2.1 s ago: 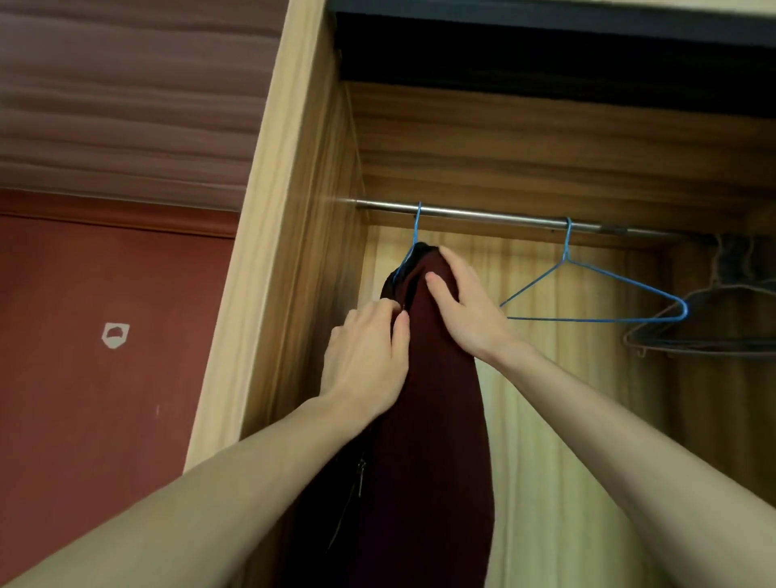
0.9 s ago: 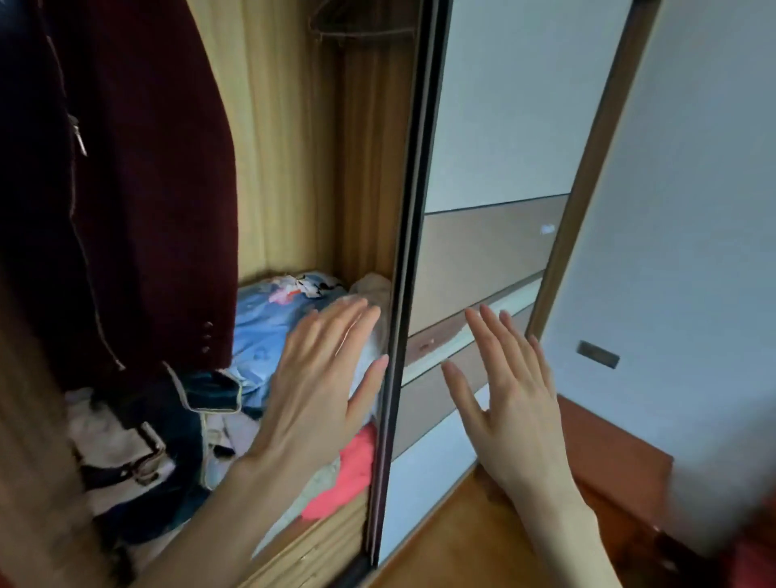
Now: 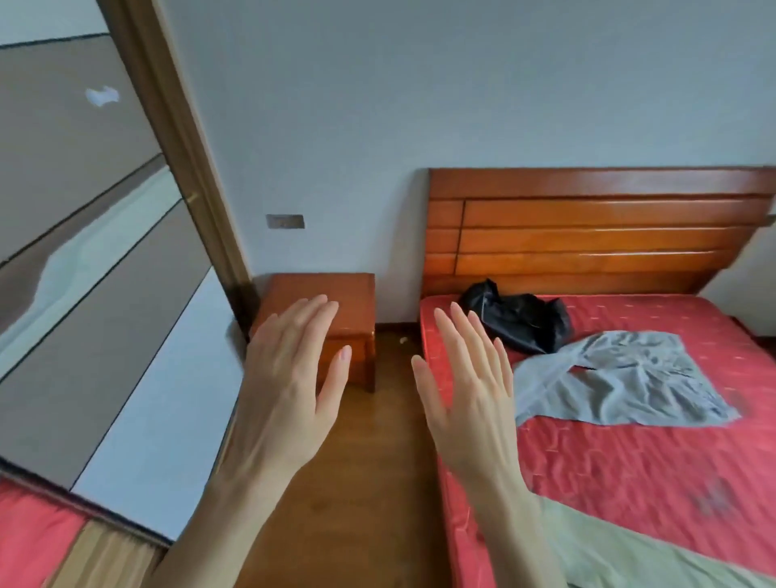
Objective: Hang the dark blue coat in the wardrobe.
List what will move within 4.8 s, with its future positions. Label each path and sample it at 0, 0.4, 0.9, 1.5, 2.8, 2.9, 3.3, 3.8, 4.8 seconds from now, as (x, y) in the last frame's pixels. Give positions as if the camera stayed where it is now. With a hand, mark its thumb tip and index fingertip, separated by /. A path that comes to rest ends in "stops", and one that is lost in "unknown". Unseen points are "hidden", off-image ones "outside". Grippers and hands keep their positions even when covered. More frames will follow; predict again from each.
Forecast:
left hand: (349, 348)/(334, 304) (498, 327)/(494, 296) (651, 388)/(664, 358) outside outside outside outside outside outside
right hand: (420, 354)/(441, 310) (551, 375)/(583, 345) (749, 485)/outside outside outside outside outside outside outside

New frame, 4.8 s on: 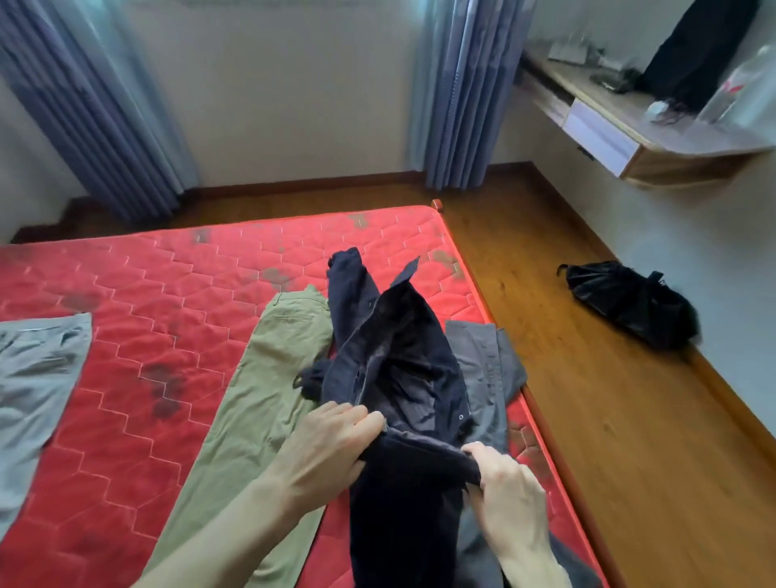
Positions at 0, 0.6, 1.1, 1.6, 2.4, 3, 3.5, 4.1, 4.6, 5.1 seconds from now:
dark blue coat: (400, 424) (396, 402) (192, 389) (190, 232) (233, 379) (147, 524) (139, 531) outside outside outside
left hand: (347, 472)/(360, 450) (212, 225)/(101, 195) unknown
right hand: (465, 491)/(461, 467) (627, 228)/(565, 231) unknown

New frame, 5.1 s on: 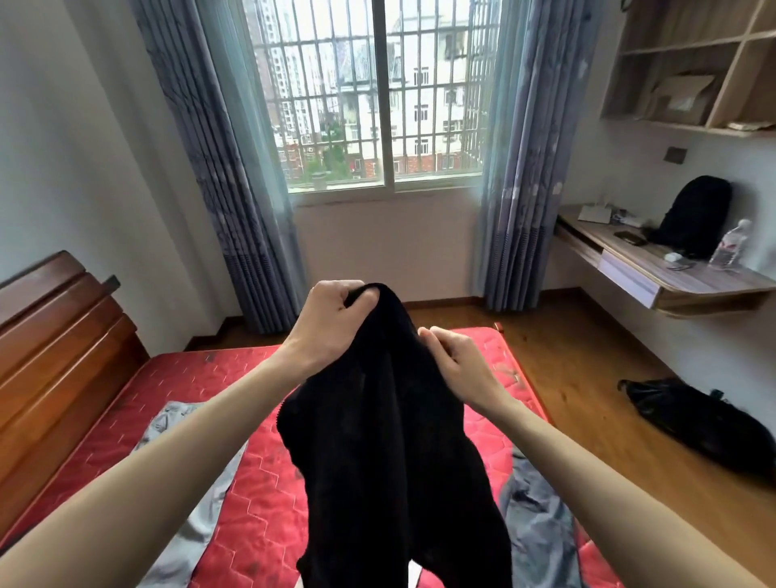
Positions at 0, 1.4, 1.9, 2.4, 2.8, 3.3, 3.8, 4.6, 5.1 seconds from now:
dark blue coat: (388, 449) (446, 471) (423, 478) (469, 568) outside hidden hidden hidden hidden
left hand: (376, 288)/(356, 320) (409, 356)/(388, 365) (389, 380)/(370, 386) (488, 437)/(490, 429) outside unknown
right hand: (422, 331)/(441, 361) (494, 378)/(501, 392) (503, 387)/(522, 376) (688, 489)/(708, 494) unknown

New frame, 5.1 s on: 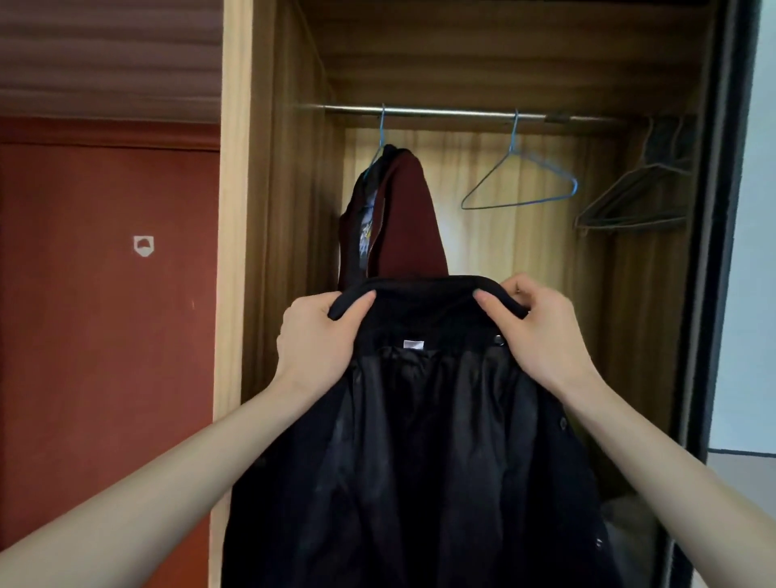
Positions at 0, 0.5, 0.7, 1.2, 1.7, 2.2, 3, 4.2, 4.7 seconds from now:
dark blue coat: (418, 449) (498, 360) (492, 332) (480, 309) (467, 290) (446, 299) (394, 411) outside outside
blue wire hanger: (518, 177) (518, 177) (518, 177) (518, 177) (511, 179) (516, 204) (593, 322) (452, 487) (453, 498)
left hand: (369, 290)/(351, 337) (482, 247)/(449, 266) (472, 210)/(454, 236) (485, 182)/(468, 204) (493, 187)/(471, 205) (479, 193)/(457, 215) (440, 256)/(406, 269) (386, 409)/(374, 425) (363, 405)/(344, 406)
right hand: (480, 291)/(497, 312) (546, 252)/(570, 272) (562, 235)/(570, 257) (560, 202)/(582, 208) (538, 172)/(537, 166) (523, 186)/(527, 204) (581, 261)/(579, 293) (426, 401)/(418, 440) (434, 407)/(419, 443)

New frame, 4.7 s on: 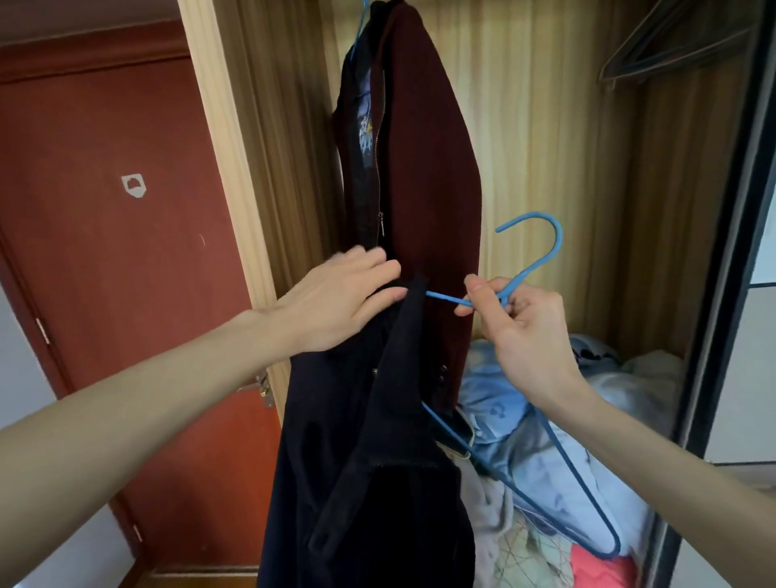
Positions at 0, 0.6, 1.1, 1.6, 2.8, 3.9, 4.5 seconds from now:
dark blue coat: (364, 455) (389, 412) (415, 411) (481, 413) (473, 399) (469, 405) (459, 396)
blue wire hanger: (500, 358) (465, 241) (432, 246) (434, 284) (398, 310) (397, 326) (434, 288)
left hand: (401, 287)/(380, 294) (384, 246)/(382, 274) (363, 264)/(345, 296) (377, 306)/(365, 327) (377, 287)/(342, 323) (383, 303)/(342, 335) (418, 270)/(388, 297)
right hand: (474, 276)/(463, 313) (456, 393)/(439, 352) (454, 362)/(456, 368) (496, 281)/(481, 284) (559, 312)/(532, 294) (534, 299)/(523, 278) (510, 285)/(503, 276)

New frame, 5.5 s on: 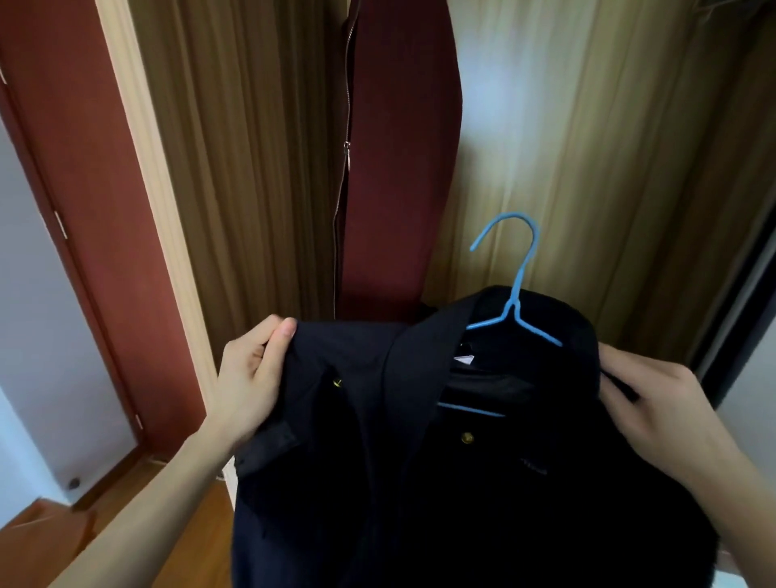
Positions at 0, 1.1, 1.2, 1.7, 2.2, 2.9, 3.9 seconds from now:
dark blue coat: (461, 461) (484, 496) (484, 500) (465, 511) (506, 507) (552, 485) (628, 142)
blue wire hanger: (500, 346) (492, 356) (497, 365) (482, 371) (487, 359) (542, 355) outside
left hand: (288, 318)/(278, 358) (382, 356)/(345, 381) (388, 363)/(354, 388) (381, 368)/(370, 359) (461, 338)/(446, 368) (519, 325)/(508, 348) outside
right hand: (589, 359)/(562, 336) (609, 359)/(577, 370) (628, 353)/(581, 331) (562, 368)/(551, 377) (594, 355)/(581, 348) (632, 367)/(622, 358) outside

